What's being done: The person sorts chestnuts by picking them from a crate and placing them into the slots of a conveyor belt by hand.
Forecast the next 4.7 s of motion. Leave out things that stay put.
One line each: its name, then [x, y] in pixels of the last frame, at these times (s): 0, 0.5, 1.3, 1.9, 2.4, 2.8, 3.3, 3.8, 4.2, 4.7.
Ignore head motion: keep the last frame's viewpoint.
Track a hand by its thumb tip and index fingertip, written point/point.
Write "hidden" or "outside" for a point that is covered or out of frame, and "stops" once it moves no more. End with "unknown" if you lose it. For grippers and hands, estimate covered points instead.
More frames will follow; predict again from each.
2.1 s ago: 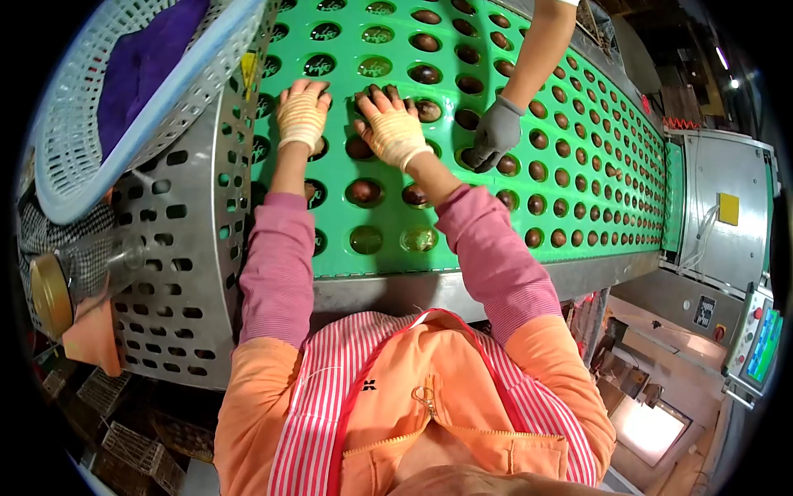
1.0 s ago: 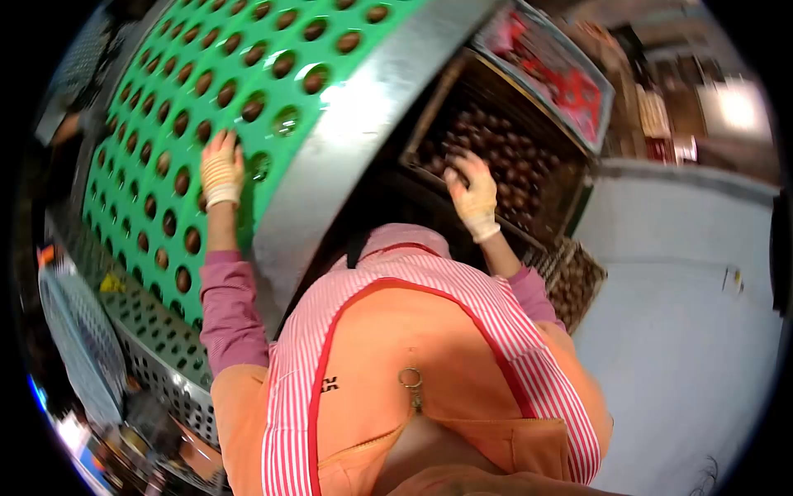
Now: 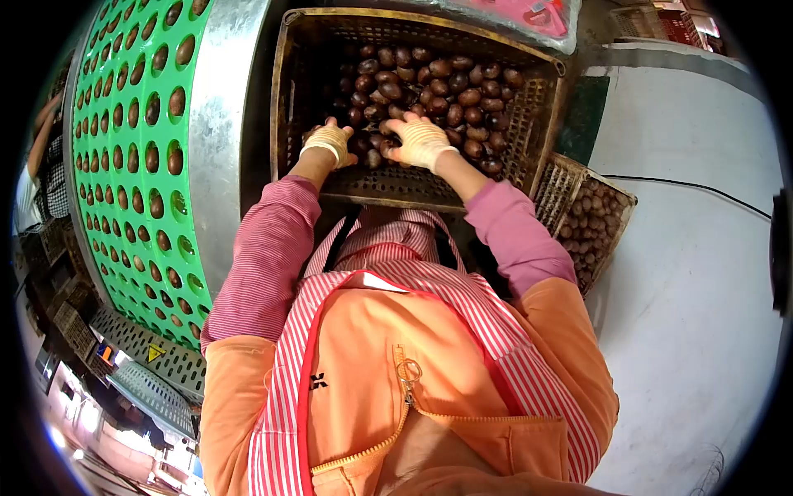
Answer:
handful of brown chestnuts: [325, 134] [337, 142] [191, 235] [200, 320] [211, 350] hidden hidden hidden hidden hidden
handful of brown chestnuts: [399, 131] [369, 134] [382, 143] [215, 217] [165, 241] [181, 306] [184, 262] [179, 209] hidden hidden
left hand: [354, 163]/[347, 135] [357, 170]/[351, 144] [202, 240]/[206, 225] [201, 315]/[186, 315] [217, 343]/[206, 342] [206, 329]/[187, 323] [219, 337]/[207, 341] [201, 290]/[189, 281] [196, 267]/[175, 259] [196, 225]/[172, 214]
right hand: [392, 154]/[391, 124] [361, 162]/[363, 125] [363, 147]/[371, 139] [194, 222]/[201, 197] [164, 261]/[168, 237] [166, 312]/[175, 297] [194, 272]/[178, 259] [184, 216]/[177, 211] [193, 244]/[174, 245] [480, 120]/[496, 106]

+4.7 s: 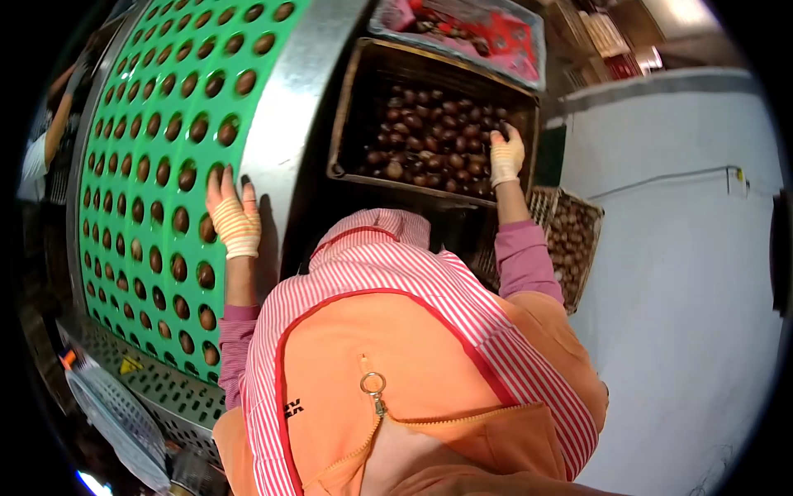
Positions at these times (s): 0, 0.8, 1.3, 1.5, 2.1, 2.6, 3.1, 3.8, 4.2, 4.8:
handful of brown chestnuts: hidden hidden hidden hidden hidden hidden hidden [423, 143] [421, 147] [410, 155]
left hand: [247, 184]/[227, 165] [269, 171]/[248, 153] [266, 172]/[247, 154] [267, 172]/[248, 155] [269, 172]/[249, 153] [269, 171]/[249, 153] [271, 169]/[250, 151] [408, 139]/[416, 115] [392, 151]/[399, 133] [397, 180]/[394, 158]
right hand: [493, 130]/[501, 123] [429, 170]/[436, 149] [486, 107]/[503, 109] [478, 107]/[493, 113] [480, 100]/[493, 109] [466, 110]/[476, 118] [411, 123]/[419, 115] [414, 147]/[429, 137] [414, 151]/[421, 142] [418, 159]/[425, 146]

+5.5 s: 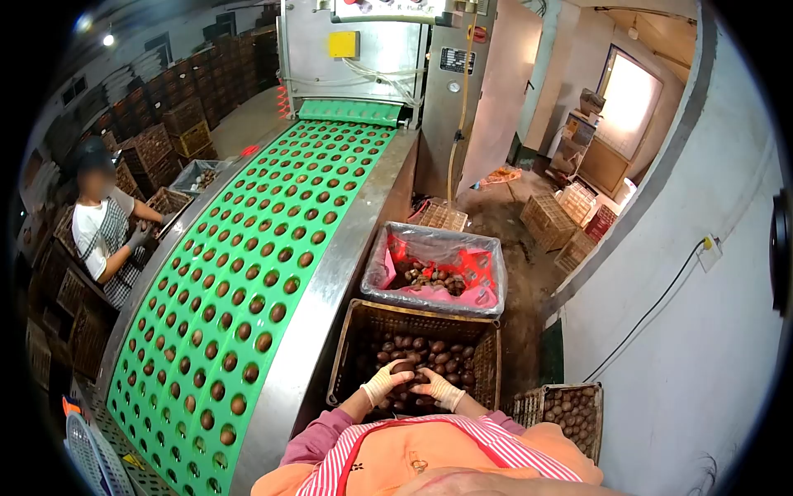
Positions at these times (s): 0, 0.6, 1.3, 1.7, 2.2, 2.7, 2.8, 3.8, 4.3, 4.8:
handful of brown chestnuts: [408, 378] [346, 444] [189, 408] [172, 395] [162, 384] hidden hidden hidden hidden hidden
handful of brown chestnuts: hidden hidden hidden hidden hidden hidden hidden [335, 445] [342, 452] [251, 456]
left hand: [411, 374]/[414, 362] [333, 455]/[342, 429] [192, 437]/[187, 429] [169, 418]/[161, 411] [163, 413]/[154, 403] [195, 432]/[185, 419] [195, 434]/[185, 422] [341, 466]/[349, 451] [349, 469]/[351, 454] [264, 470]/[257, 451]
right hand: [410, 389]/[410, 374] [351, 433]/[350, 425] [196, 417]/[186, 404] [182, 392]/[169, 385] [165, 382]/[162, 370] [228, 452]/[224, 444] [243, 455]/[240, 447] [375, 443]/[384, 424] [380, 443]/[380, 424] [373, 444]/[378, 426]

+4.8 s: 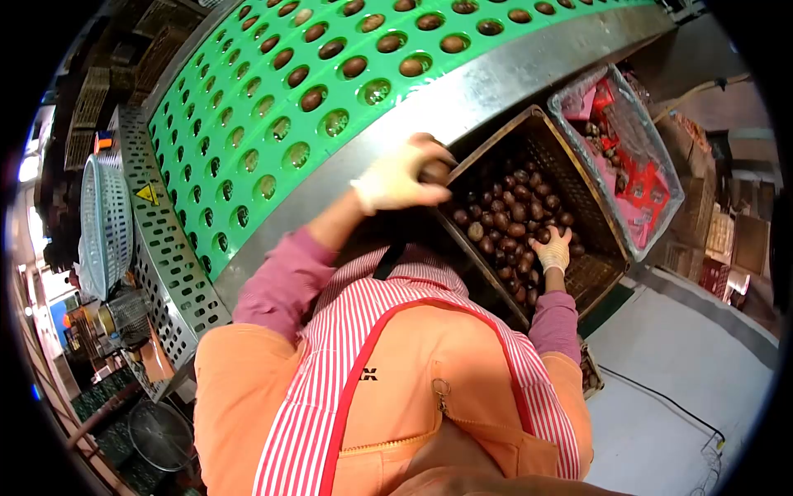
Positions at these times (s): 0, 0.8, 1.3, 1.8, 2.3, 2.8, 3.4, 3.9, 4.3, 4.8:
handful of brown chestnuts: [432, 164] [261, 142] [235, 133] [257, 115] hidden hidden hidden hidden hidden hidden
handful of brown chestnuts: [546, 237] [394, 106] [371, 89] [243, 91] hidden hidden hidden hidden hidden hidden
double handful of brown chestnuts: hidden hidden hidden hidden hidden hidden [514, 262] [512, 248] [512, 246] [517, 232]
left hand: [443, 198]/[447, 161] [240, 123]/[260, 121] [240, 127]/[238, 117] [270, 117]/[264, 105] [269, 114]/[264, 103] [495, 218]/[507, 192] [486, 263]/[507, 237] [489, 261]/[517, 224] [499, 261]/[517, 220] [515, 243]/[524, 208]
right hand: [532, 241]/[549, 226] [382, 125]/[385, 88] [362, 103]/[370, 78] [247, 99]/[238, 90] [289, 154]/[287, 135] [562, 265]/[565, 264] [537, 262]/[536, 264] [524, 238]/[520, 244] [526, 232]/[514, 234] [525, 221]/[515, 219]

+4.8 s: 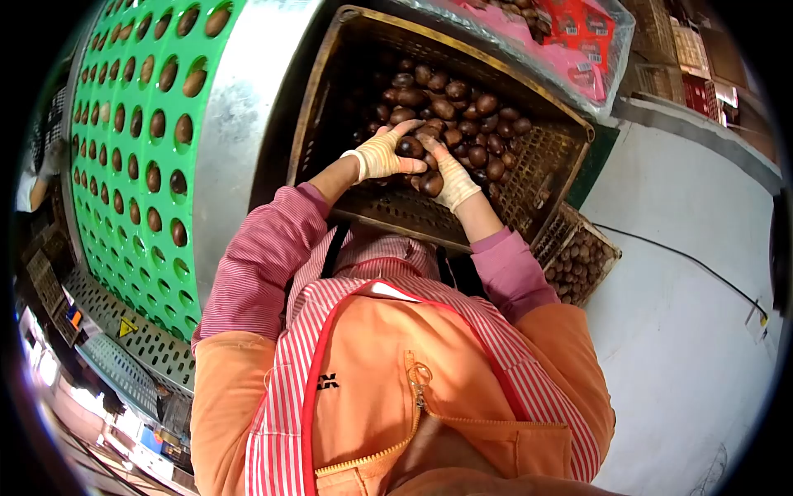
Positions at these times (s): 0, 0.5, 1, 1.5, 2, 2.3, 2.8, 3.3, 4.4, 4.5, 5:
double handful of brown chestnuts: [421, 155] [283, 158] [151, 306] [124, 263] [127, 277] hidden hidden hidden hidden hidden hidden
small handful of brown chestnuts: hidden hidden hidden hidden hidden hidden hidden hidden [413, 121] [399, 125] [224, 210]
left hand: [422, 173]/[418, 121] [295, 186]/[265, 99] [156, 308]/[140, 293] [155, 308]/[146, 308] [141, 284]/[131, 275] [139, 286]/[129, 284] [168, 308]/[157, 303] [152, 274]/[143, 268] [188, 284]/[164, 285] [193, 292]/[167, 293] [194, 307]/[181, 258]
right hand: [425, 137]/[418, 136] [264, 125]/[277, 99] [141, 311]/[143, 300] [131, 263]/[120, 250] [126, 278]/[120, 275] [111, 268]/[108, 261] [179, 283]/[175, 283] [187, 267]/[176, 266] [391, 129]/[413, 108] [382, 133]/[399, 106] [224, 230]/[205, 194]

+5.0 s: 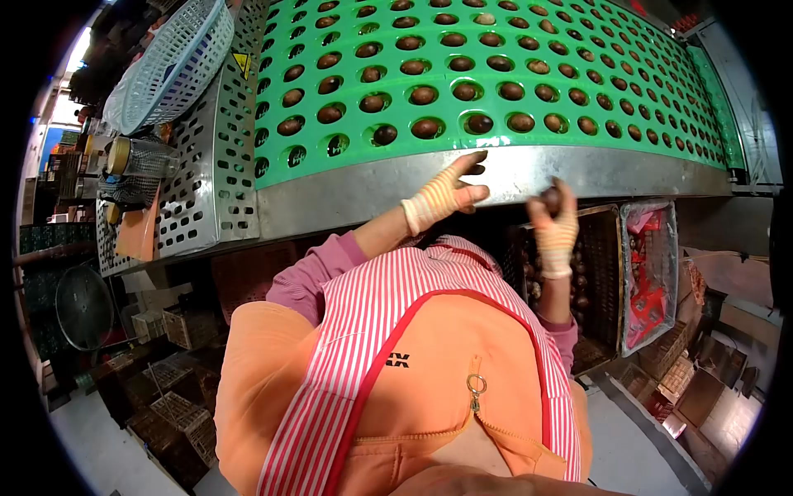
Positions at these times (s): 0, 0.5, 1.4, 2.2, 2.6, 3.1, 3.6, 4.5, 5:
small handful of brown chestnuts: [549, 201] [483, 184] [447, 159] [538, 242] hidden hidden hidden hidden hidden
left hand: [488, 190]/[483, 157] [349, 145]/[355, 121] [282, 132]/[279, 113] [332, 152]/[327, 135] [395, 144]/[386, 120] [575, 259]/[589, 235] [561, 270]/[581, 245] [579, 274]/[576, 256] [586, 279]/[581, 258]
right hand: [530, 201]/[550, 182] [484, 161]/[485, 155] [441, 145]/[440, 139] [536, 236]/[537, 228] [577, 304]/[578, 304] [580, 302]/[581, 308] [587, 293]/[581, 310] [590, 295]/[568, 296] [593, 292]/[573, 285]

